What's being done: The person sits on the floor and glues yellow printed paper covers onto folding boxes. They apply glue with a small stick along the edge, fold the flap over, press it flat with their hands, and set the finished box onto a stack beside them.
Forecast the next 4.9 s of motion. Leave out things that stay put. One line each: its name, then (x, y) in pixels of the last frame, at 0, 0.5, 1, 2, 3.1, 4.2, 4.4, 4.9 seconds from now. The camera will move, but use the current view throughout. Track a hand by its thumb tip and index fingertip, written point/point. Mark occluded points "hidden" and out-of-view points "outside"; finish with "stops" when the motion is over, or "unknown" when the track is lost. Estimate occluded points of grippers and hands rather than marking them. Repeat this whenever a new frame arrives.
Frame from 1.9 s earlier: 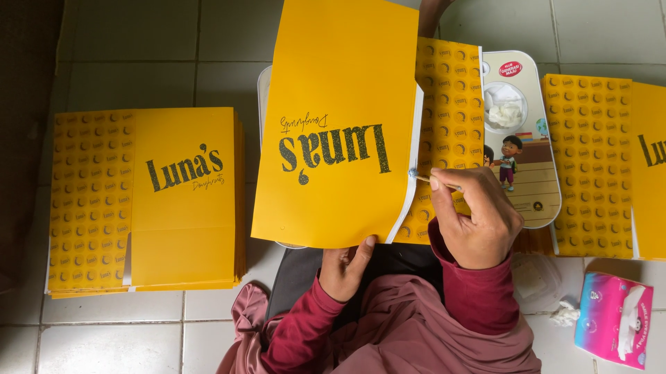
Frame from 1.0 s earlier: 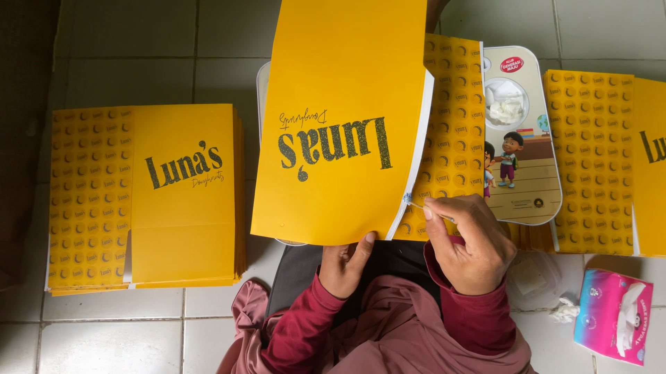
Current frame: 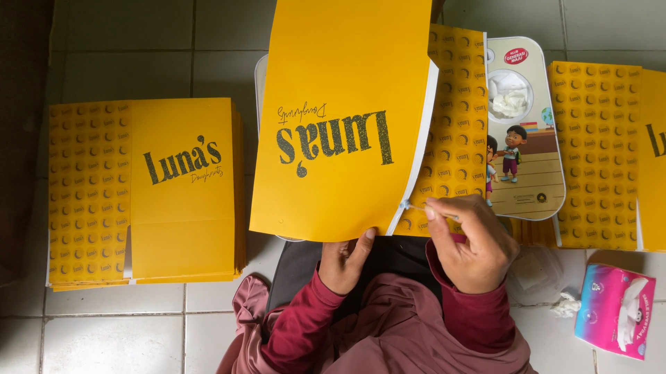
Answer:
small glue stick applicator: (423, 210) (424, 207) (414, 226) (421, 252) (424, 238) (410, 248) stops
left hand: (369, 239)/(369, 217) (369, 239)/(369, 217) (371, 237)/(373, 215) (374, 230)/(377, 226) (365, 214)/(373, 214) stops
right hand: (433, 203)/(427, 203) (432, 201)/(426, 205) (417, 220)/(413, 222) (426, 249)/(430, 240) (437, 241)/(449, 242) (417, 253)/(422, 256) stops

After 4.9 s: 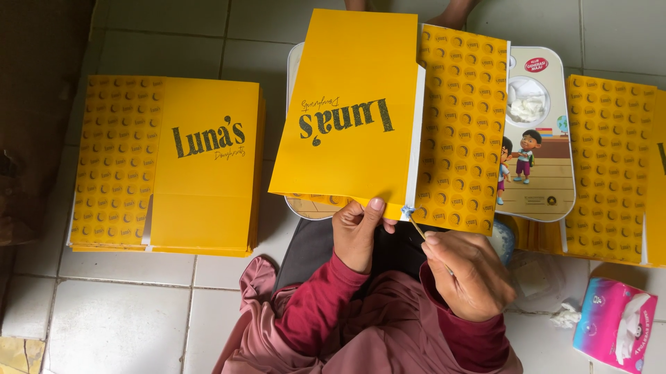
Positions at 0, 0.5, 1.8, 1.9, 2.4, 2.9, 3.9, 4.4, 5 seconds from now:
yellow Luna's folding box: (396, 117) (395, 119) (394, 117) (394, 117) (415, 120) (430, 121) (401, 112) (410, 119) (410, 127)
small glue stick applicator: (419, 231) (417, 240) (419, 237) (420, 241) (579, 280) (535, 286) hidden hidden hidden
left hand: (378, 202)/(387, 211) (376, 201)/(386, 211) (376, 202)/(386, 211) (376, 202)/(385, 213) (375, 206)/(390, 207) (390, 200)/(399, 208) (378, 211)/(384, 197) (384, 211)/(387, 195) (395, 212)/(396, 194)
right hand: (425, 239)/(431, 238) (423, 249)/(426, 245) (424, 244)/(428, 239) (428, 248)/(431, 242) (613, 303)/(623, 308) (543, 302)/(548, 302) (440, 221)/(440, 207) (455, 232)/(477, 210) (444, 227)/(472, 205)

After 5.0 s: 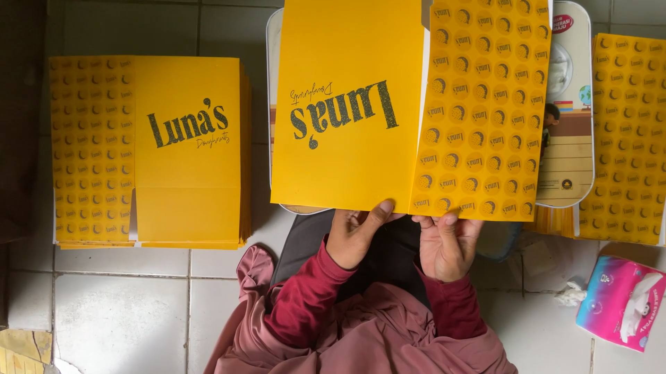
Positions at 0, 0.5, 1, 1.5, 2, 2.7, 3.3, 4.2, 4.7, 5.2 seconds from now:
left hand: (391, 207)/(393, 185) (390, 209)/(391, 186) (390, 210)/(392, 186) (393, 212)/(392, 186) (394, 213)/(394, 190) (408, 208)/(403, 197) (412, 226)/(395, 185) (385, 59)/(403, 47) (413, 85)/(412, 57) (418, 97)/(411, 58)
right hand: (446, 216)/(480, 191) (447, 216)/(474, 195) (448, 217)/(476, 195) (432, 218)/(461, 196) (427, 209)/(452, 195) (411, 242)/(418, 234) (429, 188)/(410, 204) (428, 187)/(412, 196) (417, 194)/(407, 199) (417, 195)/(412, 203)

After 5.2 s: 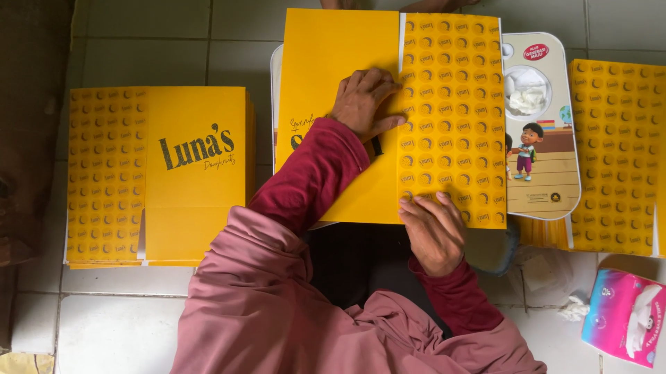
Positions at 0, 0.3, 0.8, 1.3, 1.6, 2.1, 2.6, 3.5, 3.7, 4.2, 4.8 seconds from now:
yellow Luna's folding box: (393, 118) (393, 116) (393, 113) (395, 112) (397, 111) (394, 108) (388, 104) stops
crumpled white tissue wad: (527, 100) (527, 100) (527, 100) (527, 100) (527, 100) (527, 100) (527, 100) (393, 197) (391, 190) (395, 164) (393, 174)
left hand: (405, 120)/(398, 87) (404, 118)/(398, 89) (404, 133)/(398, 82) (402, 130)/(398, 81) (404, 131)/(398, 81) (404, 138)/(397, 78) (403, 135)/(400, 73) (403, 132)/(400, 84) (404, 134)/(399, 80) (408, 132)/(400, 78) (392, 97)/(401, 74)
right hand: (406, 207)/(401, 214) (404, 209)/(400, 209) (405, 212)/(399, 207) (403, 214)/(398, 208) (404, 213)/(398, 207) (403, 214)/(400, 204) (432, 211)/(431, 188) (401, 219)/(391, 205) (397, 209)/(390, 196) (406, 181)/(397, 168) (406, 192)/(395, 176)

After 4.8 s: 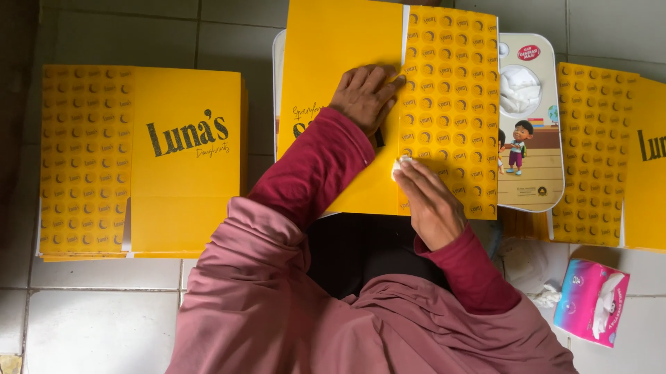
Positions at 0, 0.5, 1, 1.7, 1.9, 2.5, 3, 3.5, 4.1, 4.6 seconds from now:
crumpled white tissue wad: (402, 166) (405, 107) (408, 63) (401, 189) (401, 169) (411, 59) (490, 117) hidden hidden hidden
left hand: (392, 99)/(401, 78) (383, 102)/(402, 79) (392, 101)/(391, 66) (390, 94)/(400, 69) (390, 93)/(399, 67) (389, 94)/(390, 57) (406, 108)/(401, 66) stops
right hand: (407, 189)/(397, 172) (413, 135)/(400, 112) (414, 94)/(400, 69) (402, 213)/(394, 197) (403, 190)/(395, 176) (420, 94)/(402, 69) (504, 113)/(496, 95) (507, 49)/(504, 39) (501, 41)/(503, 31) (500, 25)/(509, 37)

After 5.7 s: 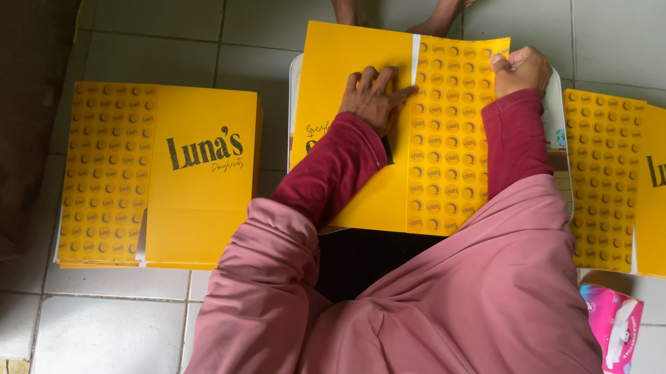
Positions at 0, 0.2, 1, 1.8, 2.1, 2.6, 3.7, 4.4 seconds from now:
crumpled white tissue wad: hidden hidden (407, 179) (417, 148) hidden hidden hidden hidden
right hand: (499, 58)/(506, 64) (499, 56)/(507, 64) (411, 203)/(396, 188) (422, 174)/(401, 151) (420, 183)/(402, 160) (427, 113)/(409, 94) (425, 130)/(405, 100) (416, 205)/(406, 181)

